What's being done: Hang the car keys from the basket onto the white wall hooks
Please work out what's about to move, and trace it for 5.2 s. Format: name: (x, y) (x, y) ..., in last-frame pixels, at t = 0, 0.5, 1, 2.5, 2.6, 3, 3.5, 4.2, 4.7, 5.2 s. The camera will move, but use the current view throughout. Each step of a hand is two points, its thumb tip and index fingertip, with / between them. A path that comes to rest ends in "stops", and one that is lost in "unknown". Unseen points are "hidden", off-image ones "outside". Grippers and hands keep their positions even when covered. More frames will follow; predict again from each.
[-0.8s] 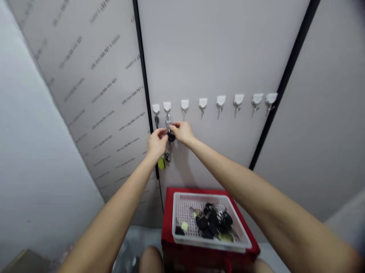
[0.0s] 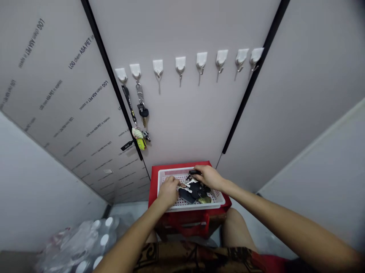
black car fob with leather strap: (186, 194) (186, 194) (171, 159) (165, 125) (163, 124) (164, 120) stops
small bunch of black-headed keys: hidden hidden hidden hidden hidden hidden (188, 187) (175, 127) (179, 89) (179, 94)
left hand: (176, 192)/(182, 186) (184, 201)/(183, 191) (166, 158)/(169, 164) (165, 136)/(164, 133) (164, 137)/(163, 135) (169, 157)/(170, 153) (180, 182)/(182, 183) (171, 125)/(171, 122) (173, 103)/(175, 93) (171, 179)/(175, 174)
right hand: (194, 176)/(193, 175) (192, 185)/(186, 182) (177, 183)/(172, 183) (160, 88)/(164, 89) (165, 98)/(167, 96) (193, 186)/(188, 179) (194, 183)/(188, 182) (178, 117)/(180, 122) (182, 74)/(184, 78) (186, 156)/(184, 155)

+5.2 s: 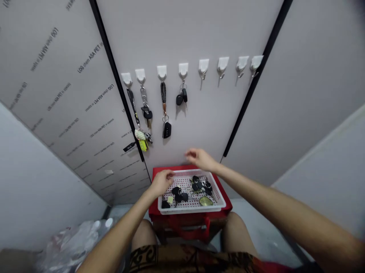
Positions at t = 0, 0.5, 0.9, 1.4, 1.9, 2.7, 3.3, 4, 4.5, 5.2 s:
bunch of round black-headed keys: (180, 196) (180, 193) (185, 176) (204, 96) (200, 90) stops
bunch of black and silver keys: hidden hidden hidden (200, 185) (200, 185) (196, 184) (201, 156) (224, 81) (219, 89) (219, 89)
left hand: (172, 180)/(176, 175) (175, 194)/(177, 190) (180, 176)/(185, 172) (197, 106)/(195, 97) (199, 100)/(198, 89) (191, 188)/(193, 183) (194, 158)/(196, 156) (227, 92)/(224, 78) (200, 155)/(199, 147) (197, 187)/(201, 180)
right hand: (187, 158)/(185, 157) (185, 194)/(180, 194) (183, 171)/(184, 174) (207, 87)/(207, 90) (206, 78)/(204, 78) (198, 180)/(196, 181) (203, 152)/(205, 154) (231, 69)/(230, 72) (222, 131)/(216, 128) (209, 183)/(207, 184)

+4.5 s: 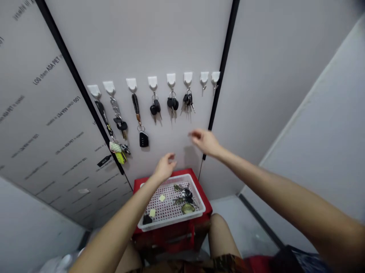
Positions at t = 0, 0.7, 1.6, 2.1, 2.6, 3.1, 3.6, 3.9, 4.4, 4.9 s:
black-headed keys on a large ring: (188, 196) (184, 194) (208, 95) (204, 99) (201, 102) stops
bunch of brass keys with medallion: (187, 207) (187, 207) (187, 207) (187, 207) (185, 202) (182, 189) (210, 126) (222, 104) (215, 104) (211, 106)
left hand: (176, 163)/(176, 155) (177, 195)/(181, 187) (207, 104)/(211, 91) (181, 161)/(185, 153) (175, 190)/(181, 183) (180, 183)/(183, 184) (201, 137)/(203, 128) (213, 123)/(214, 114) (198, 130)/(200, 123) (183, 141)/(184, 134)
right hand: (193, 138)/(188, 136) (188, 189)/(186, 191) (212, 81)/(212, 83) unknown

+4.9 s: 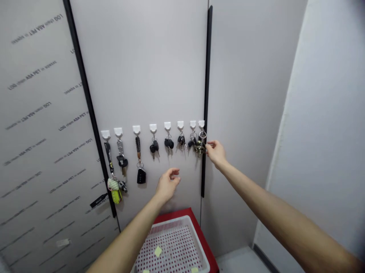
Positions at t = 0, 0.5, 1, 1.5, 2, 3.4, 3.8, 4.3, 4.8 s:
lanyard keychain with green charm and yellow tag: (114, 185) (114, 185) (114, 185) (114, 185) (119, 188) (162, 225) (148, 230) stops
black car fob with leather strap: (141, 168) (141, 168) (141, 168) (141, 168) (138, 166) (183, 240) stops
small bunch of black-headed keys: (155, 147) (155, 147) (155, 147) (155, 147) (155, 147) (155, 147) (154, 147) (143, 120) hidden
bunch of round black-headed keys: (169, 143) (169, 143) (169, 143) (169, 143) (169, 143) (169, 142) (170, 124) (173, 226) hidden
left hand: (178, 179)/(179, 172) (145, 173)/(124, 152) (140, 173)/(116, 148) (130, 169)/(110, 150) (125, 159)/(120, 159) (163, 238)/(166, 229) (156, 151)/(146, 142) (147, 124)/(147, 127) (159, 247)/(163, 239)
right hand: (206, 149)/(206, 148) (161, 172)/(169, 145) (154, 168)/(165, 139) (146, 168)/(152, 145) (134, 158)/(134, 162) (168, 146)/(172, 136) (169, 129)/(169, 125) (182, 227)/(177, 227) (185, 142)/(184, 136)

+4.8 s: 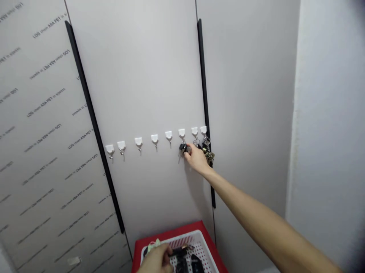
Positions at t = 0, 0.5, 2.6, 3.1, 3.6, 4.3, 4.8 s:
lanyard keychain with green charm and yellow tag: (153, 246) (153, 246) (157, 255) hidden hidden (153, 267) (142, 270)
black-headed keys on a large ring: (197, 145) (195, 150) (192, 179) hidden hidden hidden hidden
bunch of brass keys with medallion: (209, 154) (209, 154) (209, 154) (207, 149) (206, 136) (179, 258) outside
left hand: (168, 270)/(172, 261) outside/(168, 265) (153, 259)/(157, 250) unknown
right hand: (187, 151)/(186, 145) (194, 144)/(193, 148) (194, 180)/(188, 182) (204, 152)/(205, 150) (208, 128)/(210, 133) (191, 246)/(190, 252) (171, 178)/(173, 200)

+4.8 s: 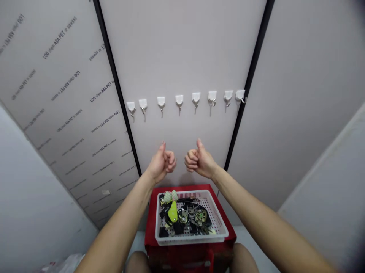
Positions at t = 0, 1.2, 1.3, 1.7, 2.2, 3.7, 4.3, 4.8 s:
lanyard keychain with green charm and yellow tag: (171, 206) (170, 205) (170, 201) (174, 187) (168, 188) (142, 158) (139, 155) (139, 156)
left hand: (164, 143)/(169, 164) (168, 198)/(172, 193) (168, 196)/(171, 190) (176, 199)/(176, 189) (163, 175)/(168, 172) (125, 114)/(130, 115) (134, 123)/(135, 115) (173, 206)/(176, 202)
right hand: (197, 141)/(197, 161) (175, 195)/(173, 197) (176, 190)/(174, 193) (179, 175)/(179, 177) (170, 181)/(169, 179) (132, 128)/(133, 134) (165, 181)/(163, 184) (191, 204)/(189, 202)

